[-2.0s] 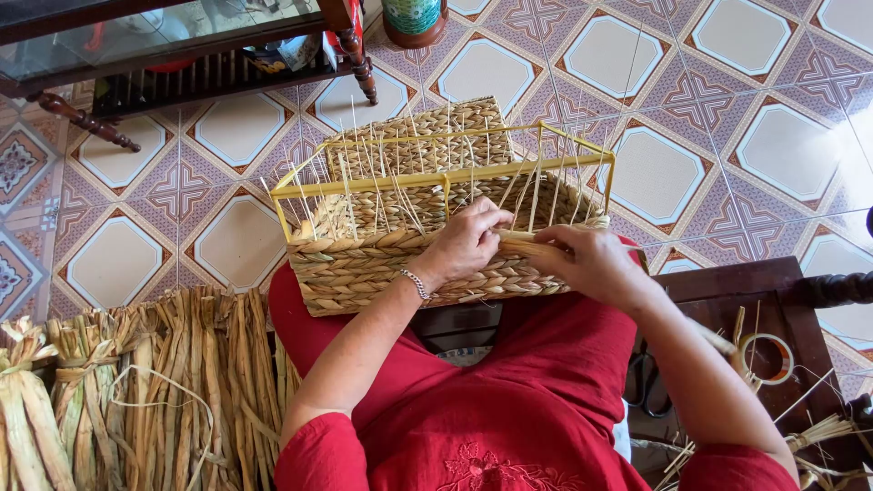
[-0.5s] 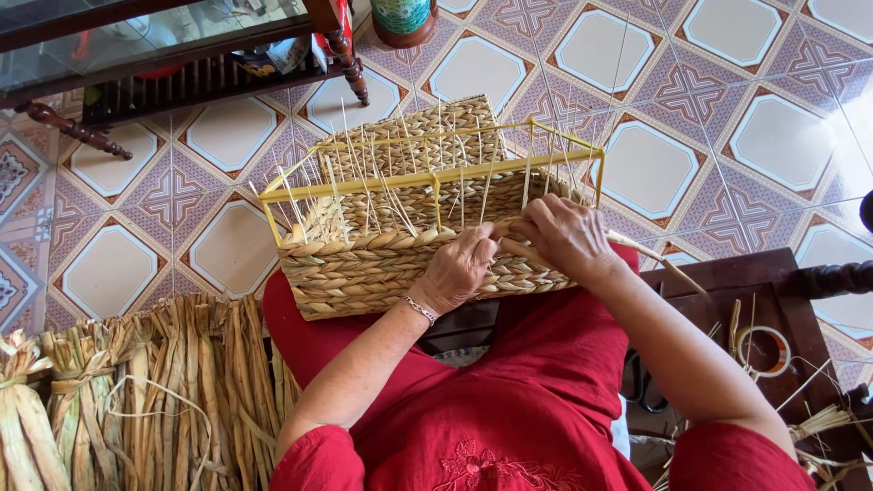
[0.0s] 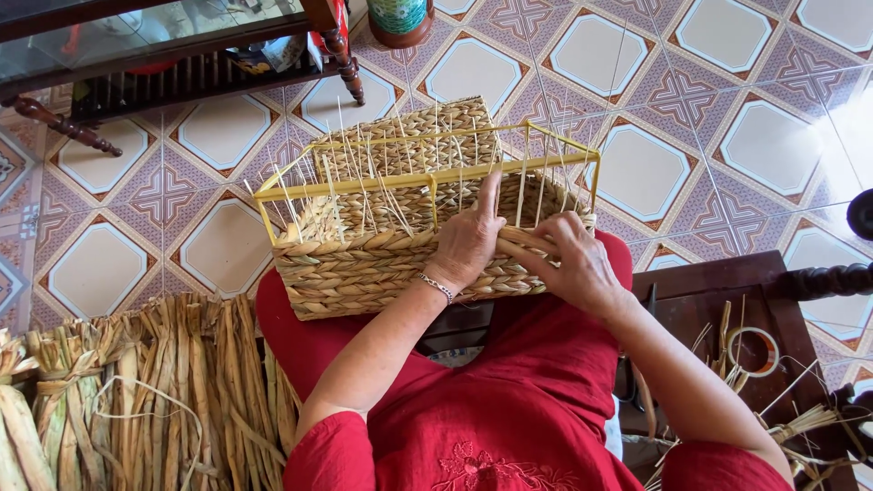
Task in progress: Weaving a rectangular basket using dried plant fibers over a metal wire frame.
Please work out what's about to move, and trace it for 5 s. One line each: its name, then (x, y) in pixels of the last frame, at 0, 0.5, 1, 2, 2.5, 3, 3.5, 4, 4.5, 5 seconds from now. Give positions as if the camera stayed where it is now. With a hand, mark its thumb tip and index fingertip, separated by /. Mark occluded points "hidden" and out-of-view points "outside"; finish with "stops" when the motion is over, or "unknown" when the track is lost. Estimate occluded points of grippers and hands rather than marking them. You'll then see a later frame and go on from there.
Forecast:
pale dried fiber strand: (641, 389) (679, 276) (605, 320) (630, 375) (725, 268) (743, 256) (613, 327) (698, 304) (689, 216) (624, 262)
tan dried fiber strand: (521, 236) (592, 245) (667, 256) hidden hidden (595, 286) (678, 251) (619, 246) (567, 241) (693, 224)
left hand: (502, 218)/(495, 174) (499, 238)/(520, 221) (526, 238)/(518, 227) (510, 214)/(513, 203) (520, 249)/(520, 232) (533, 241)/(540, 207) (522, 226)/(515, 225) (530, 214)/(536, 205) (552, 246)/(541, 233) (553, 227)/(546, 217)
right hand: (523, 258)/(537, 231) (563, 227)/(569, 223) (559, 218)/(565, 222) (547, 255)/(557, 235) (554, 225)/(548, 218) (550, 224)/(566, 229) (535, 228)/(567, 234) (559, 253)/(575, 229) (586, 209)/(580, 197) (580, 216)/(585, 211)

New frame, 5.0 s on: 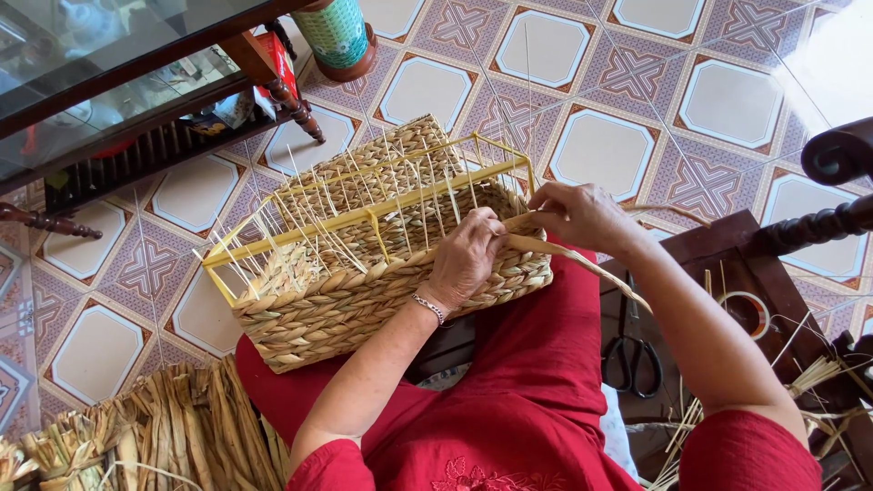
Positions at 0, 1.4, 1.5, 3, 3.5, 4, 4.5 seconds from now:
pale dried fiber strand: (580, 259) (691, 176) (670, 207) hidden (587, 296) (553, 253) (553, 262)
tan dried fiber strand: (641, 209) (589, 257) (585, 261) (579, 182) (515, 132) (553, 165) (587, 194)
left hand: (506, 236)/(498, 228) (519, 247)/(520, 229) (539, 248)/(512, 238) (527, 238)/(519, 224) (520, 209)/(515, 215) (522, 217)/(528, 216) (544, 216)/(539, 223)
right hand: (534, 219)/(539, 213) (546, 205)/(554, 205) (556, 201)/(567, 202) (556, 185)/(557, 186) (536, 225)/(534, 212) (545, 187)/(537, 191) (616, 195)/(589, 203)

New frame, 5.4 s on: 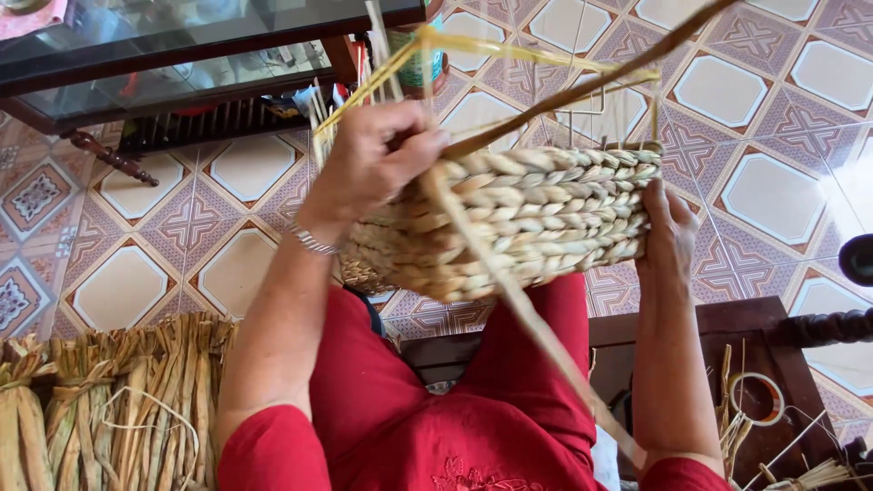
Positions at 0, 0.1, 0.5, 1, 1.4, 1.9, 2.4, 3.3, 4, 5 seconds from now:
woven basket on yellow wire frame: (498, 184) (514, 198) (481, 236) (498, 235) (483, 240) (474, 237) (467, 244) (492, 228) (480, 231) (488, 231)
pale dried fiber strand: (525, 311) (460, 357) (391, 409) (401, 407) (367, 413) (367, 413) (367, 413) (425, 399) (417, 401) (398, 407)
tan dried fiber strand: (593, 85) (527, 178) (463, 261) (468, 272) (419, 275) (411, 273) hidden hidden hidden hidden
brown dried fiber strand: hidden hidden hidden hidden hidden (302, 340) (355, 310) (562, 257) (505, 286) (494, 289)
left hand: (440, 139)/(425, 160) (404, 177)/(391, 193) (367, 260)/(364, 266) (393, 261)/(388, 271) (334, 283)/(339, 268) (309, 363)/(310, 360) (333, 337)/(336, 331) (391, 257)/(398, 239) (393, 251)/(400, 232) (395, 271)/(404, 262)
right hand: (655, 184)/(635, 180) (657, 199)/(643, 193) (591, 272)/(594, 256) (545, 302)/(554, 302) (450, 288)/(444, 270) (443, 288)/(437, 270) (408, 297)/(398, 276) unknown

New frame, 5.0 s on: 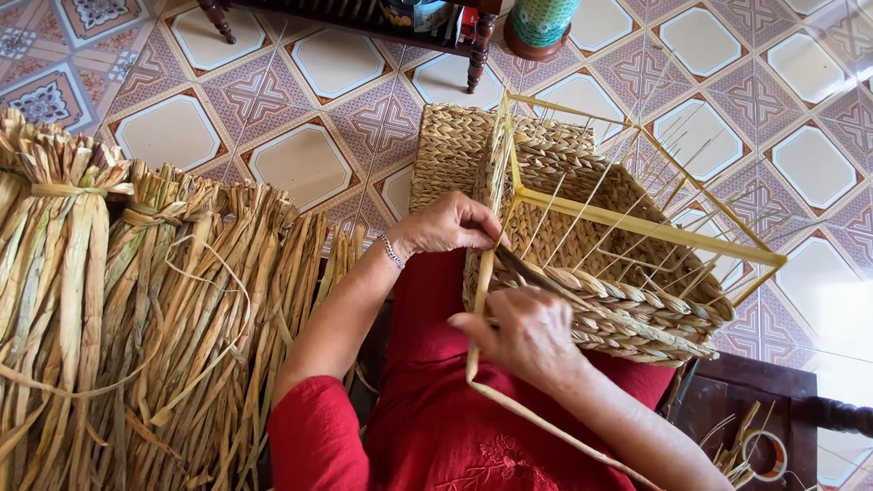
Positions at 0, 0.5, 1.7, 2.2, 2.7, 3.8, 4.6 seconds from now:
pale dried fiber strand: (491, 393) (561, 267) (576, 264) (568, 281) hidden hidden hidden
brown dried fiber strand: (593, 307) (570, 298) (565, 331) (566, 342) (653, 364) (651, 290) (618, 315)
left hand: (493, 249)/(505, 244) (502, 251)/(499, 244) (530, 268)/(537, 248) (528, 243)/(541, 198) (528, 256)/(546, 244) (534, 270)/(550, 250) (540, 247)/(549, 203)
right hand: (469, 306)/(498, 310) (562, 267)/(571, 269) (581, 268)/(597, 259) (568, 300)/(580, 294) (565, 321)/(571, 311) (597, 283)/(608, 272) (689, 322)/(707, 344)

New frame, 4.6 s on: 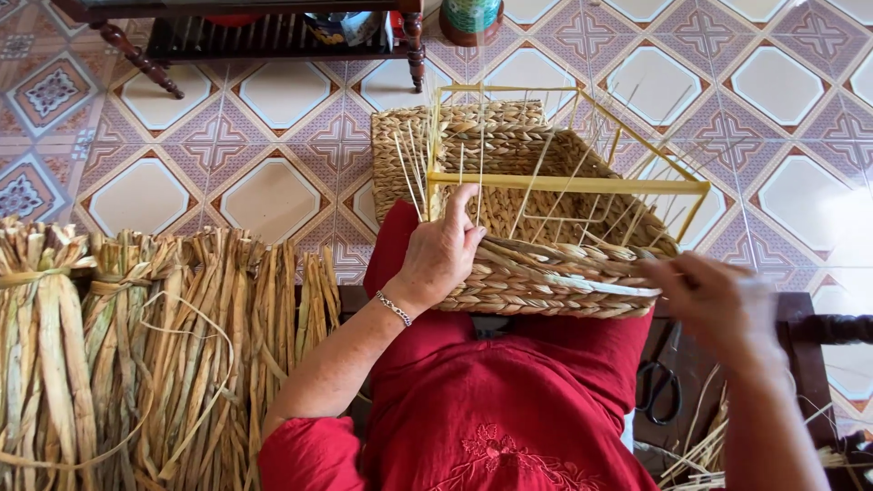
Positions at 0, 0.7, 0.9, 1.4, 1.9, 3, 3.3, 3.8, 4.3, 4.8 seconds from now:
woven basket on yellow wire frame: (552, 211) (549, 216) (550, 213) (547, 213) (549, 208) (533, 189) (543, 201) (543, 201) (547, 212) (547, 214)
brown dried fiber strand: (573, 277) (610, 305) (670, 267) (636, 241) (629, 267) hidden hidden hidden hidden hidden
long dried fiber strand: hidden hidden hidden hidden hidden (288, 273) (329, 273) (515, 303) (771, 327) (621, 314)
left hand: (483, 230)/(475, 186) (502, 232)/(512, 231) (486, 255)/(518, 234) (508, 246)/(509, 230) (499, 234)/(495, 225) (292, 287)/(292, 285) (325, 288)/(320, 285) (459, 291)/(451, 270) (504, 244)/(502, 231) (496, 265)/(492, 257)
right hand: (645, 267)/(670, 284) (553, 281)/(557, 269) (565, 250)/(563, 236) (555, 245)/(561, 243) (528, 247)/(550, 247) (543, 238)/(561, 244) (519, 247)/(523, 250) (679, 233)/(641, 234) (784, 263)/(794, 248) (523, 253)/(532, 247)

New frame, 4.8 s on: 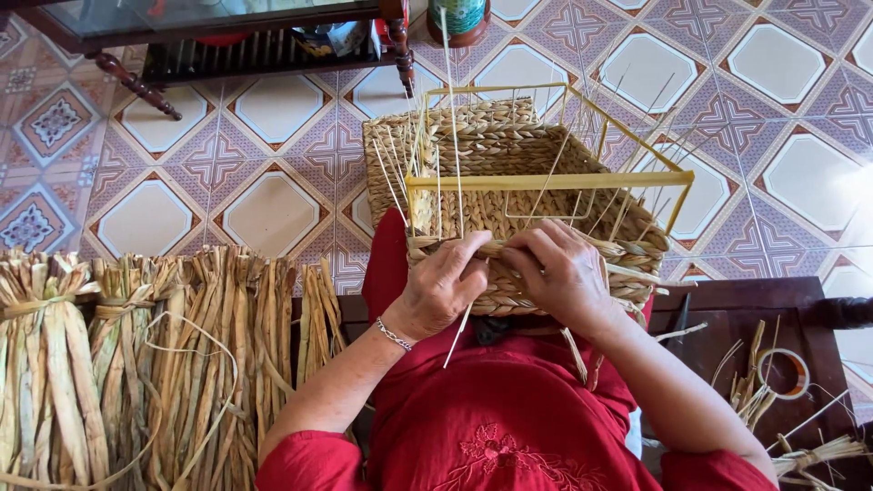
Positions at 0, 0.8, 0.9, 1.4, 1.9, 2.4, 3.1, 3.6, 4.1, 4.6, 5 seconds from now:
long dried fiber strand: (607, 307) (662, 285) (666, 275) (710, 271) (720, 305) (745, 343) (663, 324) (683, 362) (712, 341) (573, 325) (610, 143)
left hand: (483, 266)/(478, 257) (490, 229)/(491, 196) (489, 230)/(494, 207) (515, 235)/(510, 241) (507, 268)/(522, 236) (511, 255)/(511, 247) (518, 235)/(519, 224) (522, 249)/(524, 239) (519, 244)/(516, 242) (526, 261)/(526, 255) (492, 234)/(504, 224)
right hand: (508, 252)/(516, 246) (704, 303)/(697, 273) (712, 295)/(720, 279) (524, 289)/(534, 267) (555, 264)/(534, 230) (544, 248)/(563, 245) (680, 306)/(683, 295) (756, 338)/(791, 322) (852, 388)/(867, 379) (642, 297)/(647, 283) (541, 281)/(537, 256)

